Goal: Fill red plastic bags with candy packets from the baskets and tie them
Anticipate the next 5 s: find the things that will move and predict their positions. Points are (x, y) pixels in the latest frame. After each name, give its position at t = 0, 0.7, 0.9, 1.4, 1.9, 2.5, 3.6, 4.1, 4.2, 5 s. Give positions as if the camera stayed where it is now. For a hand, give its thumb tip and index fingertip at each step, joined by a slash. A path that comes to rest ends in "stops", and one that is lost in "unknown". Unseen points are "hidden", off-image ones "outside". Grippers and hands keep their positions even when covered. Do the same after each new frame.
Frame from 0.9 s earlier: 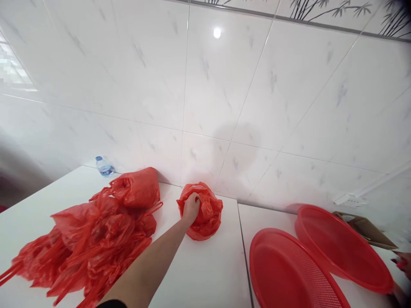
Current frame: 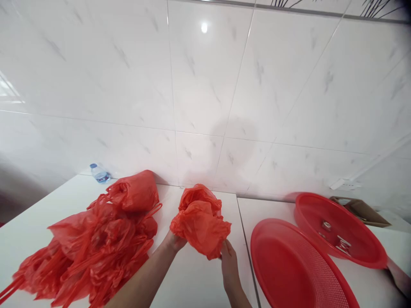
red plastic bag: (200, 228) (231, 292) outside (219, 296) outside outside (201, 290) (229, 295) (232, 294) outside
round red mesh basket: (299, 267) (299, 267) (299, 267) (299, 267) (299, 267) (299, 267) (299, 267) (306, 284) (354, 234) (354, 234)
round red mesh basket: (339, 229) (339, 229) (339, 229) (339, 229) (339, 229) (339, 229) (339, 229) (339, 229) (339, 229) (337, 215)
square red and white candy packet: (326, 226) (326, 226) (326, 226) (326, 226) (326, 226) (326, 226) (326, 226) (326, 226) (326, 226) (319, 205)
left hand: (193, 215)/(196, 217) (182, 254)/(188, 255) (210, 273)/(214, 265) (219, 271)/(213, 269) unknown

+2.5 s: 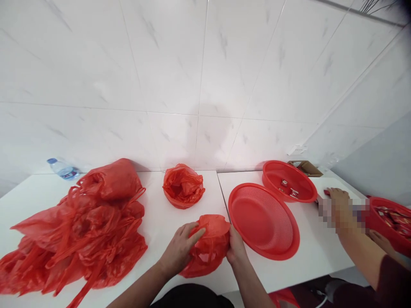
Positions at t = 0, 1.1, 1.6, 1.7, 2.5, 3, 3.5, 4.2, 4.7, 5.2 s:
red plastic bag: (207, 245) (185, 234) (208, 233) (210, 232) (220, 237) (228, 242) (221, 256) (221, 256) (213, 214) (211, 221)
round red mesh basket: (263, 221) (263, 221) (265, 220) (294, 180) stops
round red mesh basket: (289, 181) (289, 181) (289, 181) (289, 181) (287, 170) (238, 192) (212, 210) (247, 222) (273, 216) (273, 216)
dark red candy packet: hidden hidden hidden hidden (284, 175) (245, 202) (224, 218) (244, 238) (259, 236) (259, 236)
white and red candy packet: hidden hidden hidden hidden hidden (252, 189) (232, 202) (255, 226) hidden hidden
square red and white candy packet: (284, 182) (284, 182) (284, 182) (284, 182) (277, 167) (227, 176) (200, 192) (226, 199) (255, 199) (255, 199)
left hand: (188, 249)/(203, 235) (169, 216)/(167, 219) (186, 217)/(184, 220) (187, 218)/(185, 222) unknown
right hand: (223, 223)/(224, 227) (243, 254)/(242, 253) (291, 211)/(291, 210) (296, 206)/(298, 206) (291, 187)/(296, 191) (259, 210)/(260, 216) (243, 241)/(237, 241) (265, 229)/(263, 227) (270, 223)/(273, 213) unknown

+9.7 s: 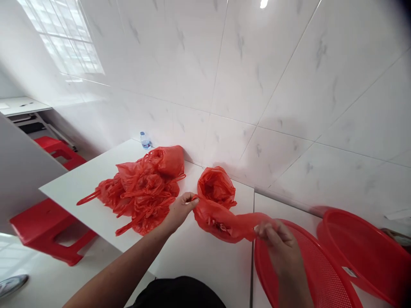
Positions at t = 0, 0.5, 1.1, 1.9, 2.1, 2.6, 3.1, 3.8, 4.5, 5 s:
red plastic bag: (222, 222) (218, 248) (218, 269) (220, 260) (219, 262) (209, 258) (191, 256) (127, 187) stops
open red sack of plastic bags: (216, 187) (216, 187) (216, 187) (216, 187) (216, 187) (216, 187) (216, 187) (216, 187) (214, 194) (210, 193)
left hand: (200, 202)/(199, 204) (211, 232)/(214, 235) (222, 261)/(224, 253) (215, 243)/(215, 243) (214, 245)/(214, 244) (179, 241)/(180, 242) (185, 245)/(191, 241) (170, 205)/(171, 197) (219, 224)/(224, 210) (217, 227)/(224, 206)
right hand: (262, 223)/(260, 229) (257, 230)/(250, 237) (225, 232)/(218, 239) (225, 241)/(222, 237) (225, 243)/(220, 234) (236, 252)/(232, 249) (207, 247)/(203, 246) unknown

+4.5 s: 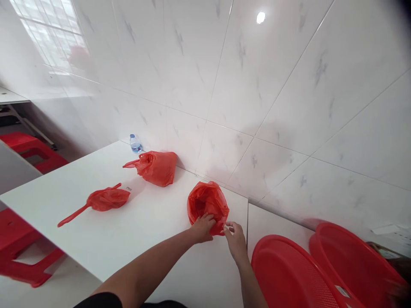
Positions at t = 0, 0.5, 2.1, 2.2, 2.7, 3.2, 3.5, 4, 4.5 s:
red plastic bag: hidden (210, 208) (233, 275) (231, 276) (222, 256) (217, 276) (213, 282) (268, 221) (216, 250)
left hand: (212, 241)/(218, 224) (210, 243)/(218, 220) (226, 260)/(232, 262) (227, 251)/(227, 259) (219, 244)/(216, 237) (195, 270)/(207, 235) (193, 265)/(203, 251) (194, 223)/(195, 221) (190, 234)/(184, 236)
right hand: (225, 226)/(224, 223) (217, 210)/(214, 205) (267, 254)/(258, 241) (259, 255)/(253, 240) (223, 269)/(232, 250) (244, 271)/(244, 276) (234, 275)/(234, 274) (289, 307)/(290, 288) (262, 302)/(257, 298)

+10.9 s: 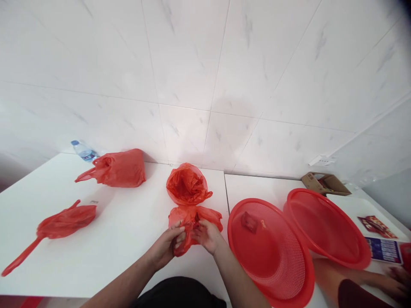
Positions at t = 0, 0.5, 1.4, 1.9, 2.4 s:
red plastic bag: (195, 226) (194, 224) (191, 222) (180, 226) (184, 218)
square red candy packet: (249, 222) (236, 222) (207, 221) hidden hidden
handful of small candy packets: (195, 226) (191, 217) (187, 218) (183, 220) (179, 222)
left hand: (186, 227)/(179, 231) (179, 218)/(175, 224) (175, 213)/(175, 217) (164, 215)/(164, 220) (156, 206)/(163, 195)

